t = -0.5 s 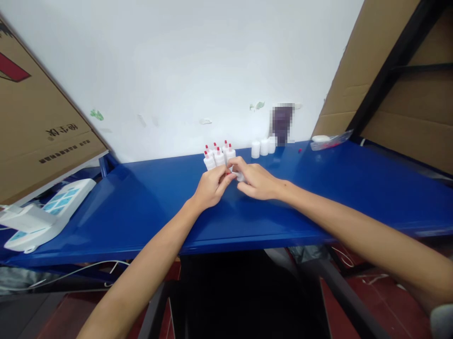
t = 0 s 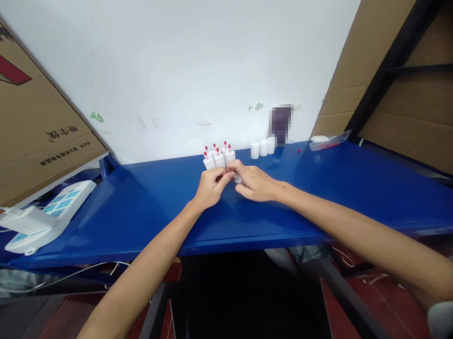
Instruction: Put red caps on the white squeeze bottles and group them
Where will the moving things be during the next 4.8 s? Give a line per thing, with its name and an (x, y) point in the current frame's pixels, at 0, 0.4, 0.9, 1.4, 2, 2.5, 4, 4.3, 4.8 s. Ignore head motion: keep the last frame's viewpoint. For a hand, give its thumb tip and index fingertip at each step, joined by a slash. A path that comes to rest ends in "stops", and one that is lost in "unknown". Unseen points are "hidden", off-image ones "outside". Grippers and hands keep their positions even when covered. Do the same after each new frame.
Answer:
white nozzle lid: (237, 177) (235, 177) (233, 176) (222, 169) (220, 181) (220, 182) hidden hidden (219, 180)
white nozzle lid: hidden hidden hidden hidden (244, 162) (249, 166) (238, 177) (235, 176) (217, 170)
left hand: (233, 173)/(229, 183) (236, 178)/(235, 182) (238, 180)/(230, 189) (218, 161)/(213, 176) (223, 173)/(208, 183) (224, 173)/(210, 184) (235, 185)/(236, 185) (235, 187)/(240, 181) (210, 162)/(204, 177)
right hand: (239, 185)/(225, 173) (237, 186)/(224, 183) (238, 187)/(234, 183) (235, 181)/(224, 165) (244, 173)/(237, 159) (245, 171)/(246, 171) (232, 183)/(225, 175) (236, 184)/(230, 177) (240, 170)/(232, 168)

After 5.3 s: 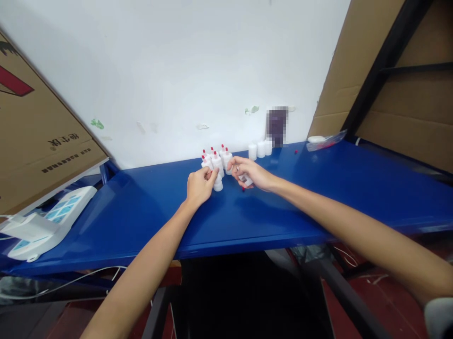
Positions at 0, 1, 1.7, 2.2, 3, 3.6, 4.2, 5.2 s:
white nozzle lid: (246, 181) (247, 171) (242, 169) (241, 173) (242, 174) (221, 172) (216, 172) (218, 176)
small red cap: (243, 189) hidden hidden (230, 172) (232, 174) (221, 169) (211, 164) hidden
left hand: (218, 170)/(207, 182) (243, 196)/(248, 191) (232, 181)/(236, 180) (231, 176)/(231, 173) (230, 181)/(235, 174) (214, 169)/(214, 176) (213, 167)/(207, 175) (216, 169)/(214, 171)
right hand: (237, 174)/(230, 170) (241, 159)/(236, 168) (237, 171)/(236, 174) (236, 178)/(236, 177) (233, 177)/(241, 182) (231, 168)/(235, 175) (248, 158)/(249, 161) (254, 167)/(257, 171)

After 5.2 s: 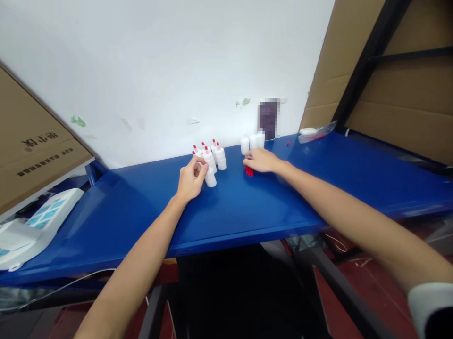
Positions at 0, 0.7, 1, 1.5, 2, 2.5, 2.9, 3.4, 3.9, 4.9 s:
white nozzle lid: hidden (251, 155) (250, 149) (234, 161) (233, 164) hidden hidden hidden (227, 170) (200, 163)
small red cap: hidden hidden hidden hidden hidden (222, 171) hidden hidden hidden (203, 157)
left hand: (207, 165)/(205, 167) (197, 159)/(199, 165) (199, 165)/(201, 165) (220, 174)/(218, 163) (218, 172)/(218, 166) (220, 175)/(224, 172) (225, 180)/(228, 178) (226, 180)/(229, 175) (218, 173)/(220, 173) (203, 160)/(203, 157)
right hand: (246, 162)/(249, 166) (248, 161)/(249, 163) (241, 151)/(243, 155) (220, 163)/(226, 171) (215, 167)/(221, 172) (218, 176)/(221, 183) (225, 177)/(229, 184) (227, 177)/(230, 183) (219, 175)/(220, 177) (253, 144)/(252, 147)

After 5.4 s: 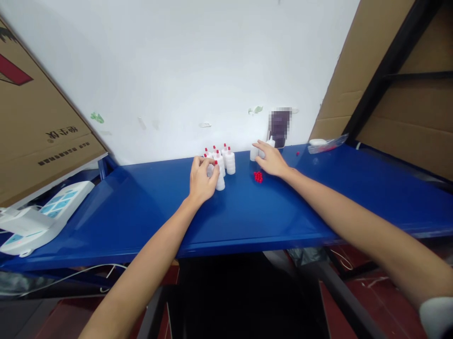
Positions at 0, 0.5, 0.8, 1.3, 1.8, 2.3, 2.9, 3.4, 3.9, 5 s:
stack of white nozzle lids: (254, 153) (255, 158) (257, 160) (263, 158) stops
left hand: (216, 166)/(216, 165) (212, 163)/(212, 159) (234, 179)/(238, 178) (257, 178)/(261, 168) (257, 182)/(263, 172) (257, 182)/(263, 175) (259, 181)/(261, 173) (260, 182)/(262, 173) (262, 178)/(262, 176) (254, 182)/(257, 179)
right hand: (257, 157)/(252, 144) (256, 154)/(252, 139) (257, 151)/(254, 153) stops

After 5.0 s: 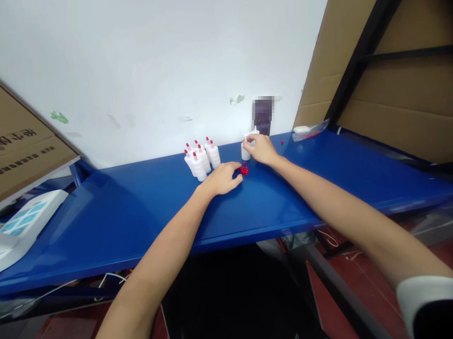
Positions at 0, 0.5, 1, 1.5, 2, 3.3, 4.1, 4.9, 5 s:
bunch of small red caps: (243, 170) (235, 173) stops
left hand: (240, 176)/(244, 172) (233, 176)/(241, 173) (230, 178)/(238, 176) (229, 178)/(238, 174) (223, 175)/(235, 173) (225, 174)/(235, 174) (226, 174)/(235, 172) (229, 175)/(240, 173) (231, 176)/(238, 174)

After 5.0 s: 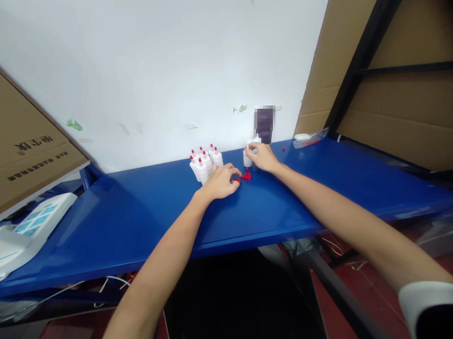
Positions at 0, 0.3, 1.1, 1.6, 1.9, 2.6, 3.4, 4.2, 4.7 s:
left hand: (235, 181)/(242, 179) (232, 175)/(237, 176) (238, 182)/(244, 176) (234, 180)/(239, 180) (234, 175)/(236, 178) (243, 170)/(232, 177) (248, 176)/(235, 183) (244, 178)/(234, 183) (243, 176)/(233, 183)

